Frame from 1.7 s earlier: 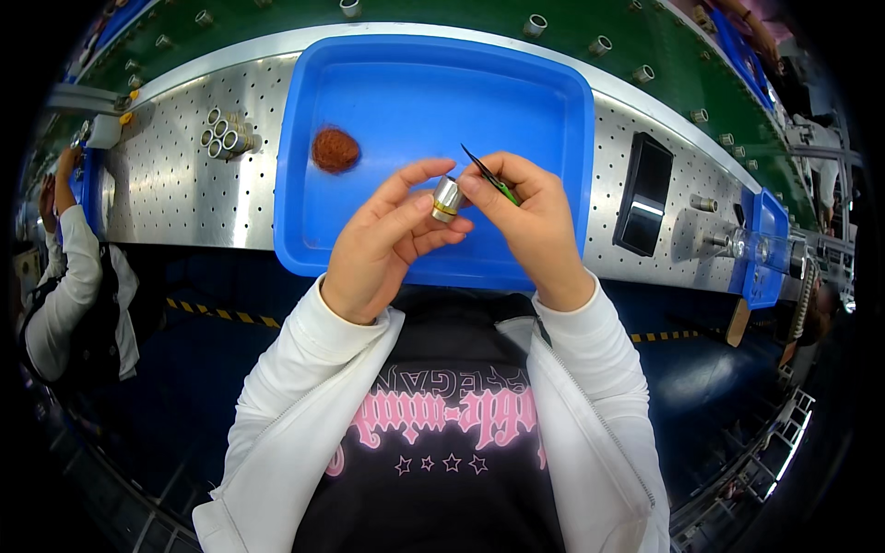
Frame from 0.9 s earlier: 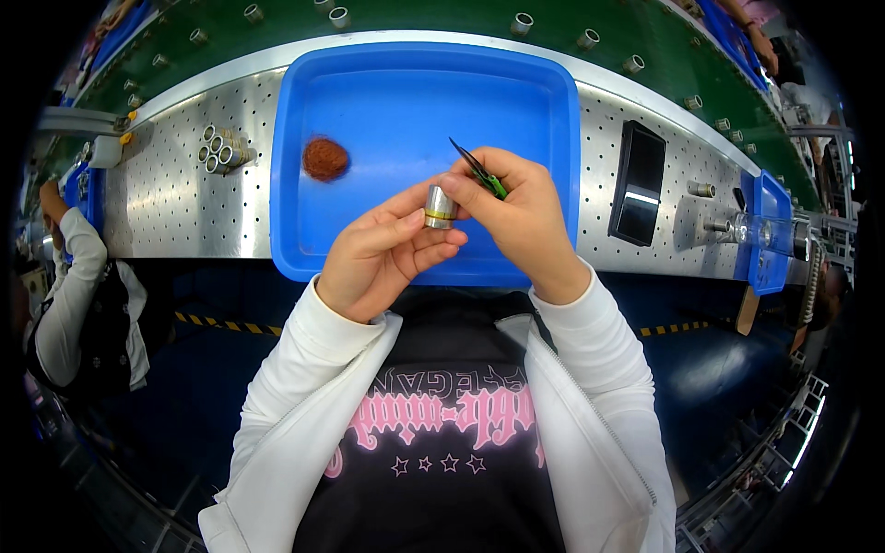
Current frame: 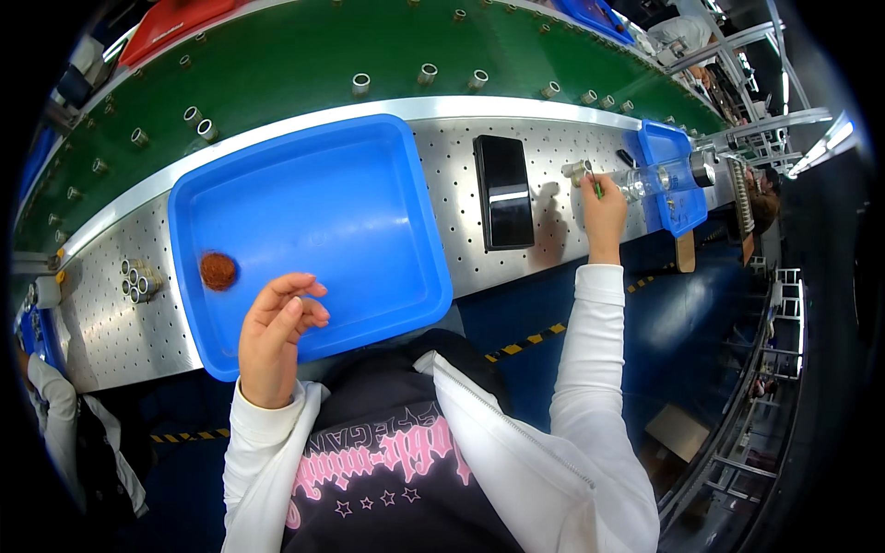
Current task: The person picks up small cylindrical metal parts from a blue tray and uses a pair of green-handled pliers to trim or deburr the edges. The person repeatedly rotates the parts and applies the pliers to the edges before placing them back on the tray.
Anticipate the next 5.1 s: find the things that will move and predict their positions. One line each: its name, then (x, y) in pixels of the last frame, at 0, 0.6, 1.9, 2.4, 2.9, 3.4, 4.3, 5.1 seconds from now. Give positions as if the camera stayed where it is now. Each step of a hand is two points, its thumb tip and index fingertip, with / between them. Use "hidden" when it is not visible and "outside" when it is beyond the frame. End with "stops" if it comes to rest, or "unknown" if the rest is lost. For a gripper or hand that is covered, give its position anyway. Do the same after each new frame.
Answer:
green-handled snips: (596, 185) (428, 169) (369, 257) (373, 280) (352, 308) (385, 279) (370, 260) (396, 261)
metal cylinder with yellow ring: (579, 176) (565, 188) stops
metal cylinder with yellow ring: (148, 285) (148, 285) (331, 259) (326, 273) (325, 272) (323, 270) (340, 284) (322, 270)
left hand: (296, 302)/(308, 278) (262, 294)/(265, 283) (276, 304)/(257, 286) (309, 301)/(298, 252) (331, 315)/(324, 270) (293, 294)/(296, 257) (322, 313)/(304, 259) (292, 297)/(296, 259)
right hand: (585, 178)/(588, 179) (403, 168)/(397, 161) (333, 262)/(333, 258) (333, 290)/(328, 270) (318, 307)/(315, 303) (341, 291)/(341, 285) (342, 271)/(337, 256) (343, 265)/(343, 257)

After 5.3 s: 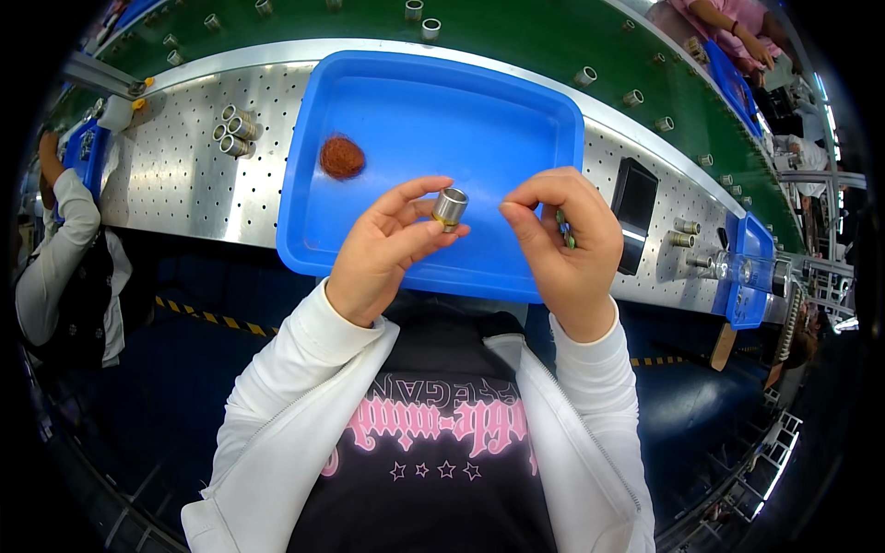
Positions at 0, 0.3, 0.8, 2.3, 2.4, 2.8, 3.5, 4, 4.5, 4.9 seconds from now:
green-handled snips: (566, 229) (558, 234) (495, 222) (498, 230) (497, 231) (496, 223) (504, 222) (502, 218) (502, 229) (521, 215)
metal cylinder with yellow ring: (449, 209) (457, 215) (434, 191) (444, 203) (444, 203) (440, 199) (444, 202) (443, 199) (446, 211) (430, 194)
left hand: (439, 223)/(447, 183) (450, 235)/(454, 191) (427, 204)/(429, 168) (437, 222)/(436, 175) (437, 222)/(436, 174) (431, 214)/(436, 172) (432, 208)/(442, 176) (438, 216)/(442, 174) (443, 229)/(454, 183) (430, 209)/(435, 172)
right hand: (507, 210)/(518, 203) (500, 213)/(509, 204) (469, 233)/(480, 203) (475, 233)/(481, 218) (475, 233)/(481, 218) (465, 231)/(476, 211) (482, 224)/(486, 203) (485, 224)/(486, 201) (488, 227)/(489, 206) (484, 225)/(499, 189)

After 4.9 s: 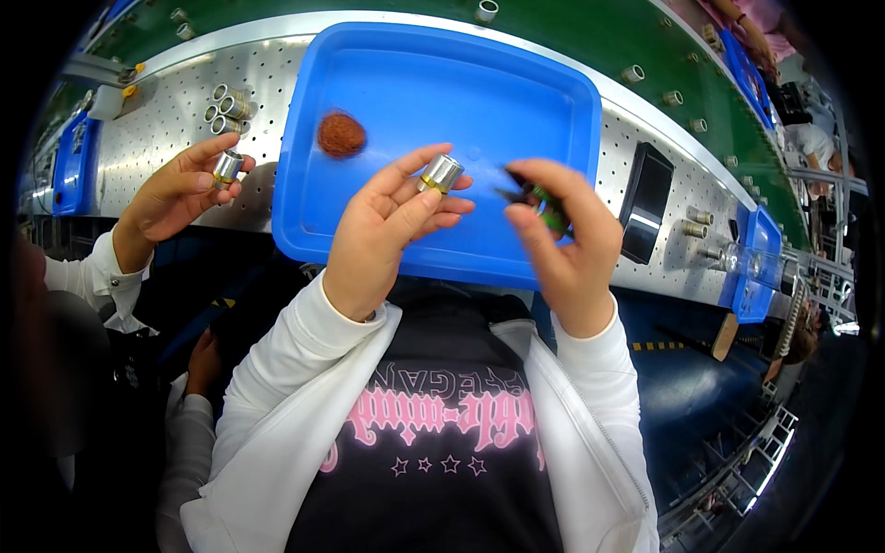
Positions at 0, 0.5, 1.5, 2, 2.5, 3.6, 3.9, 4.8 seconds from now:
green-handled snips: (539, 203) (503, 212) (602, 173) (645, 180) (633, 185) (622, 197) (617, 199) (530, 195)
metal cylinder with yellow ring: (440, 176) (446, 180) (567, 155) (622, 158) (610, 157) (597, 169) (592, 171) (478, 203)
left hand: (440, 193)/(445, 151) (451, 205)/(444, 151) (453, 227)/(459, 180) (388, 204)/(375, 203) (320, 205)/(297, 218) (325, 222)/(300, 222) (327, 213)/(305, 214) (458, 211)/(477, 176)
right hand: (499, 213)/(516, 174) (482, 215)/(486, 198) (582, 167)/(582, 154) (631, 165)/(631, 160) (618, 170)/(620, 162) (606, 183)/(609, 172) (599, 185)/(603, 176) (499, 194)/(487, 194)

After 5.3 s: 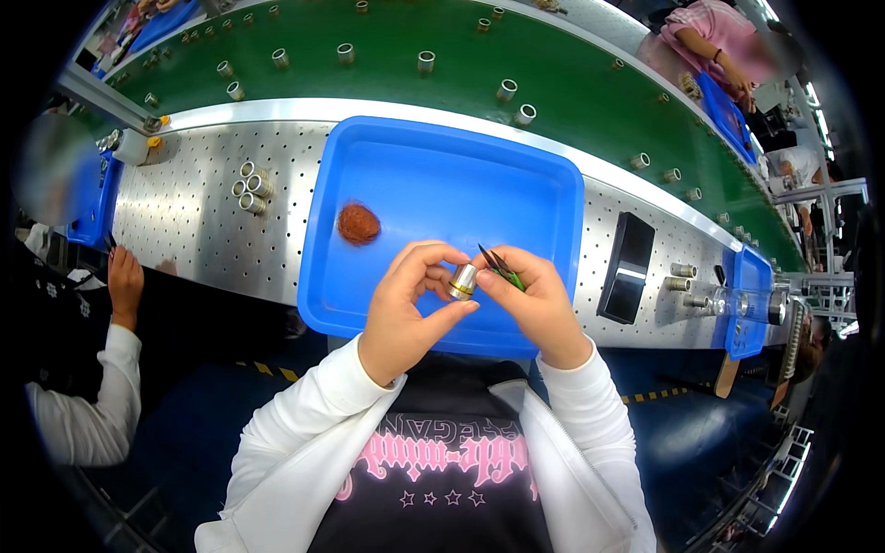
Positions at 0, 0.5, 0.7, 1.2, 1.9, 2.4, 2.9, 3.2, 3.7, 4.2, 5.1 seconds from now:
green-handled snips: (503, 270) (501, 269) (551, 222) (606, 147) (525, 99) (477, 249) (499, 282) (499, 270) (517, 272) (527, 263) (529, 256)
metal cylinder with yellow ring: (463, 281) (444, 282) (497, 228) (589, 136) (600, 146) stops
metal cylinder with yellow ring: (506, 90) (506, 90) (506, 90) (506, 90) (484, 87) (410, 263) (413, 263) (420, 265) (424, 260) (426, 260) (440, 274)
left hand: (470, 305)/(462, 259) (462, 284)/(462, 255) (450, 291)/(448, 245) (430, 291)/(438, 286) (419, 282)/(428, 264) (425, 285)/(429, 236) (419, 279)/(424, 233) (424, 278)/(428, 237) (424, 270)/(428, 232) (424, 274)/(427, 233) (441, 294)/(441, 238)
right hand: (480, 274)/(469, 273) (481, 280)/(475, 274) (529, 225)/(526, 223) (597, 141)/(602, 139) (510, 104)/(513, 100) (452, 262)/(449, 250) (453, 285)/(454, 273) (454, 277)/(450, 277) (469, 277)/(465, 274) (478, 270)/(476, 265) (493, 266)/(495, 256)

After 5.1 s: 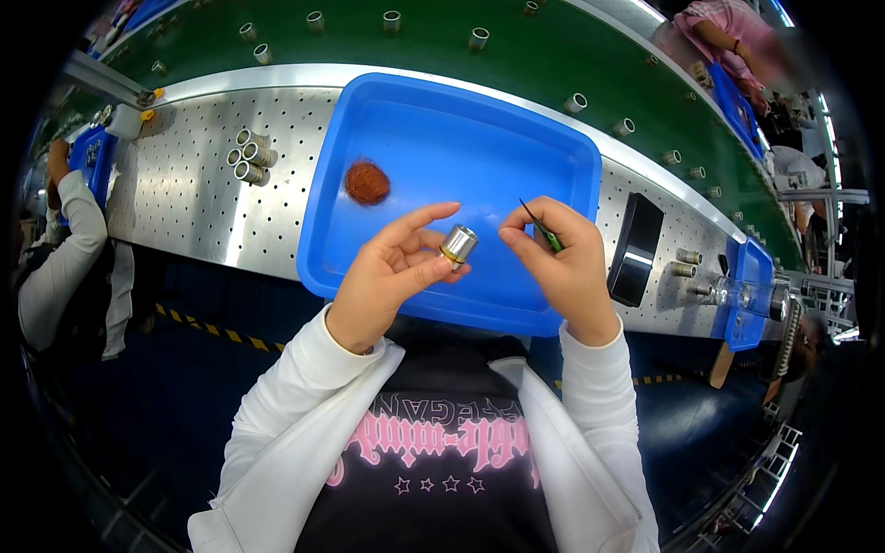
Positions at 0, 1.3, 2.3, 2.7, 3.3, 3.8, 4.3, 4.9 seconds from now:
green-handled snips: (545, 231) (561, 201) (635, 239) (635, 237) (630, 254) (503, 250) (498, 258) (506, 264)
metal cylinder with yellow ring: (458, 245) (470, 255) (451, 238) (460, 250) (460, 244) (442, 222) (445, 230) (450, 233)
left hand: (453, 267)/(452, 209) (463, 281)/(467, 225) (442, 258)/(447, 212) (451, 272)/(460, 226) (453, 266)/(461, 218) (435, 242)/(435, 199) (446, 257)/(439, 204) (448, 259)/(444, 209)
right hand: (507, 240)/(510, 229) (527, 197)/(523, 205) (596, 230)/(586, 225) (587, 227)/(583, 222) (569, 246)/(566, 239) (485, 258)/(490, 227) (478, 265)/(485, 247) (483, 267)/(492, 251)

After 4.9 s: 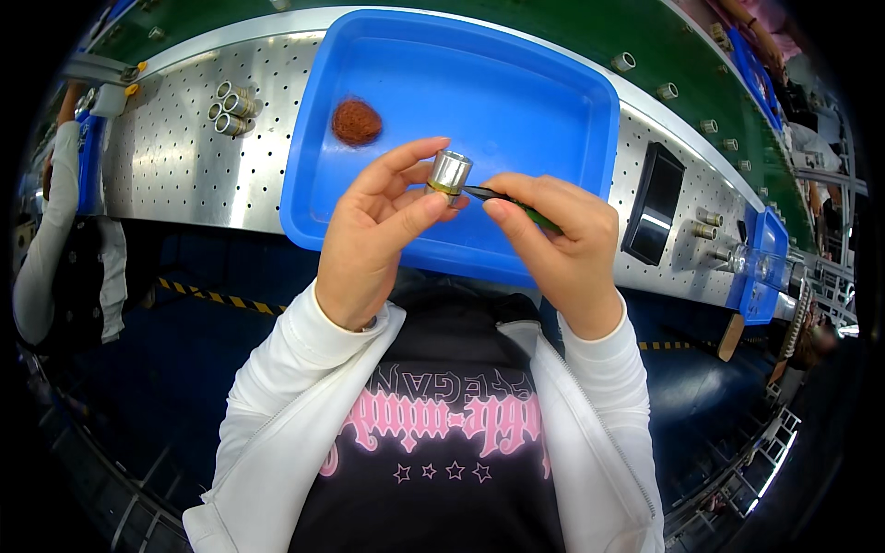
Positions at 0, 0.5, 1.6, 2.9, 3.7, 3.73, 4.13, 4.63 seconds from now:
green-handled snips: (514, 206) (503, 204) (519, 192) (524, 205) (532, 197) (534, 193) (520, 196) (530, 204)
metal cylinder with yellow ring: (449, 174) (447, 174) (445, 174) (461, 194) (459, 188) (456, 184) (464, 201) (471, 187)
left hand: (446, 199)/(441, 144) (444, 199)/(439, 143) (430, 180)/(443, 146) (456, 212)/(470, 166) (448, 204)/(466, 156) (446, 200)/(462, 152) (454, 218)/(465, 157) (453, 205)/(447, 193)
right hand: (488, 209)/(499, 191) (482, 209)/(492, 194) (491, 201)/(500, 178) (498, 209)/(507, 187) (503, 200)/(512, 175) (501, 196)/(513, 170) (488, 200)/(483, 191) (487, 205)/(497, 195)

